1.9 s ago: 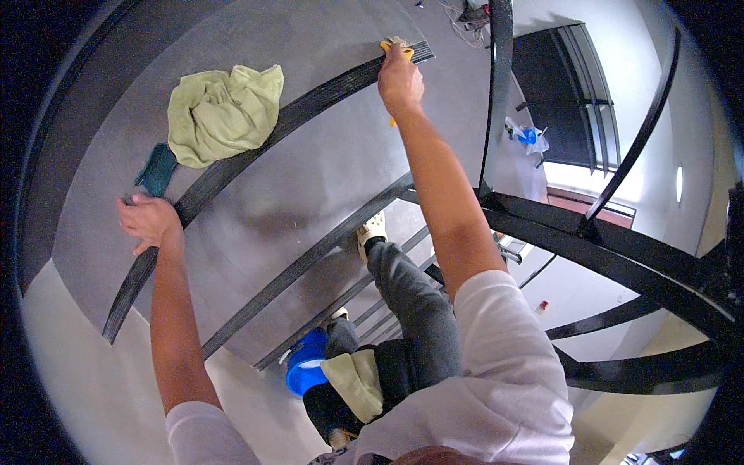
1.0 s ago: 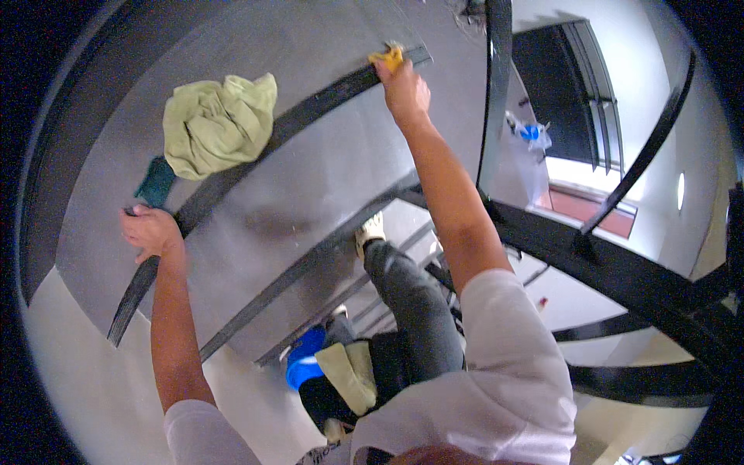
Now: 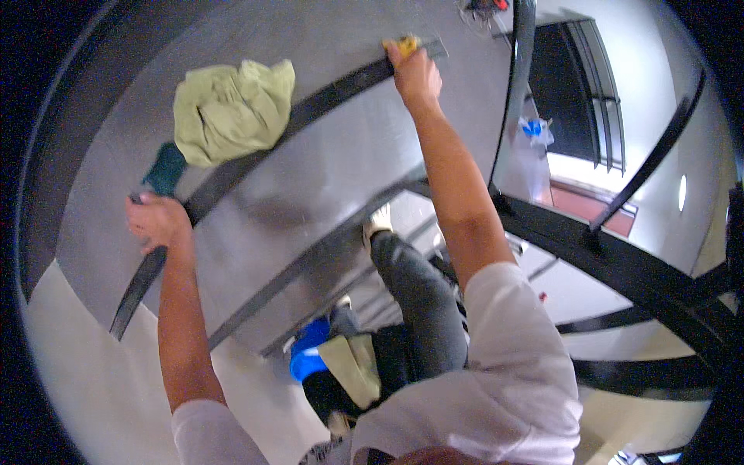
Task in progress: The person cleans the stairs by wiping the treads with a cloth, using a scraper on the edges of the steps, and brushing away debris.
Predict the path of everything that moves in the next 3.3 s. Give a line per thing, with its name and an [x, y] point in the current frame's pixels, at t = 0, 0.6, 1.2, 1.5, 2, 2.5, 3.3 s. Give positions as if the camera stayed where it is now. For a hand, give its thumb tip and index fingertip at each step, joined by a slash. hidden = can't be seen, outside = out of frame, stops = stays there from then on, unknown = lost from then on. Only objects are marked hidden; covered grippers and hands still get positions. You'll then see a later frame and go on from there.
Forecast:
yellow scraper: [406, 48] [397, 68] [399, 54] [411, 32] [400, 56] [396, 62] [405, 38]
right hand: [388, 54]/[412, 67] [382, 65]/[407, 73] [372, 54]/[400, 65] [382, 44]/[407, 52] [373, 49]/[404, 58] [378, 57]/[406, 67] [381, 41]/[409, 55]

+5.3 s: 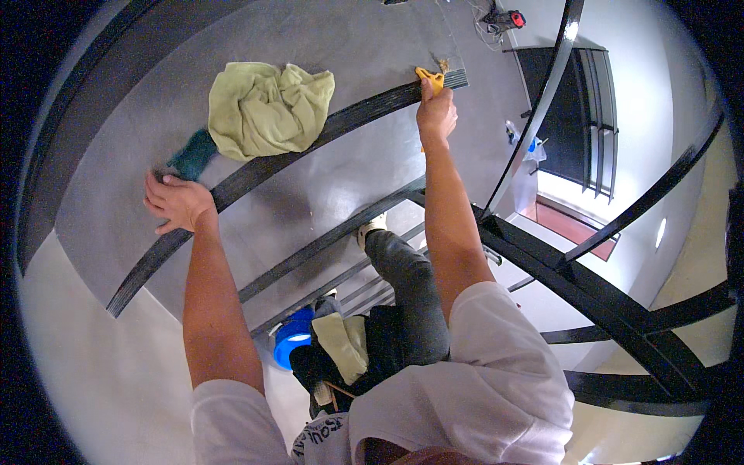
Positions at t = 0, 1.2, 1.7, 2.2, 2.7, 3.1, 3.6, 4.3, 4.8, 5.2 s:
yellow scraper: [432, 81] [435, 79] [441, 79] [439, 82] [442, 78] [449, 82] [440, 80] [447, 75] [445, 85] [443, 95]
right hand: [426, 81]/[439, 98] [420, 74]/[440, 89] [434, 82]/[451, 83] [433, 87]/[448, 92] [432, 80]/[453, 88] [442, 86]/[461, 78] [433, 82]/[447, 94] [439, 72]/[449, 87] [422, 11]/[430, 21] [434, 98]/[452, 97]

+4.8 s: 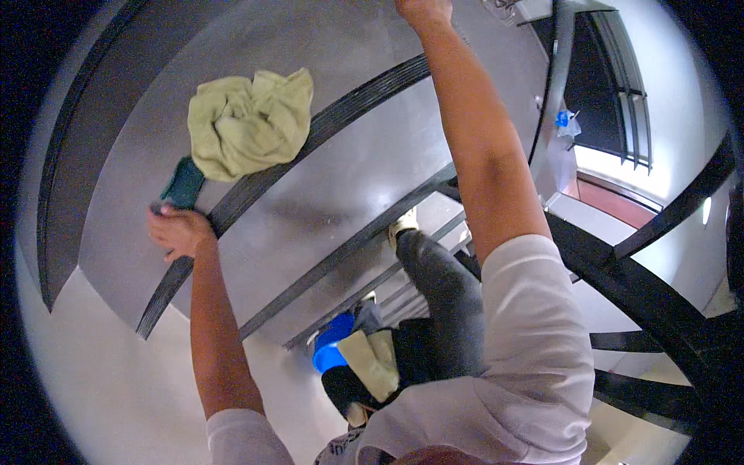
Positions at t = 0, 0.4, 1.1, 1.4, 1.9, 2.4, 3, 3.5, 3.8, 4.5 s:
yellow scraper: [443, 58] [442, 69] [452, 22] [429, 41] [430, 57] [441, 42] [421, 37] [456, 2] [387, 57] [381, 58]
right hand: outside [432, 74]/[453, 69] [449, 32]/[464, 21] [431, 46]/[439, 41] [430, 63]/[439, 65] [442, 49]/[450, 51] [424, 41]/[434, 40] outside [389, 59]/[399, 49] [379, 67]/[390, 53]

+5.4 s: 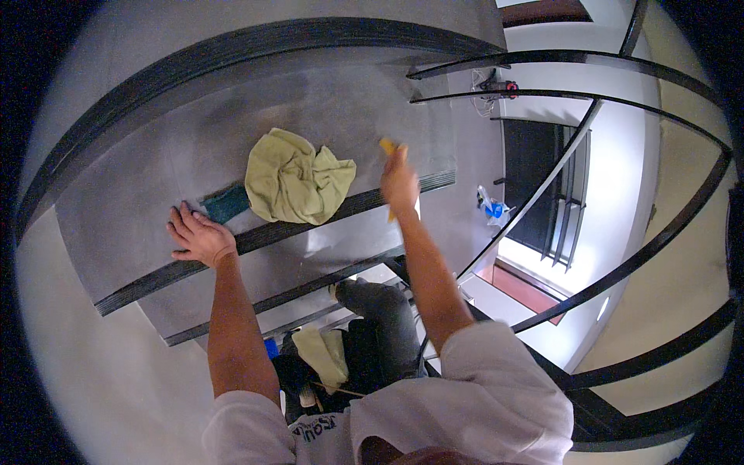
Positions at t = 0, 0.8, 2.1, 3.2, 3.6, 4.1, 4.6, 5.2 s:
yellow scraper: [389, 150] [375, 170] [349, 171] [305, 178] [285, 215] [215, 191] [179, 216] [122, 175]
light green cloth: [298, 178] [298, 178] [231, 331] [245, 377] [238, 390] [228, 378] [220, 366] [193, 357]
left hand: [196, 213]/[182, 203] [194, 216]/[181, 206] [245, 339]/[223, 337] [254, 379]/[237, 381] [247, 390]/[231, 393] [240, 383]/[225, 386] [231, 370]/[217, 374] [208, 360]/[181, 364]
right hand: [391, 158]/[398, 152] [379, 170]/[385, 167] [352, 180]/[360, 164] [308, 186]/[322, 178] [296, 228]/[299, 204] [219, 200]/[226, 184] [182, 225]/[182, 205] [125, 180]/[130, 164]

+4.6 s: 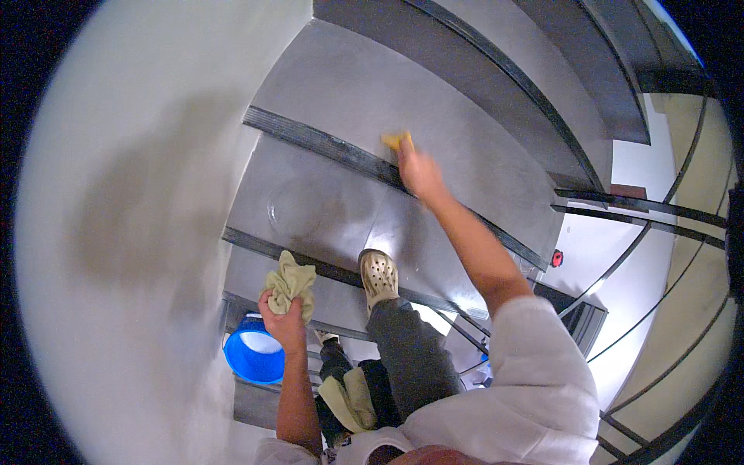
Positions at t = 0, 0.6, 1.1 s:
yellow scraper: [398, 142] [383, 78] [348, 69]
light green cloth: [289, 285] [288, 248] [275, 166]
left hand: [295, 298]/[272, 291] [292, 266]/[258, 243] [259, 158]/[253, 127]
right hand: [399, 148]/[403, 139] [388, 82]/[393, 80] [354, 78]/[354, 69]

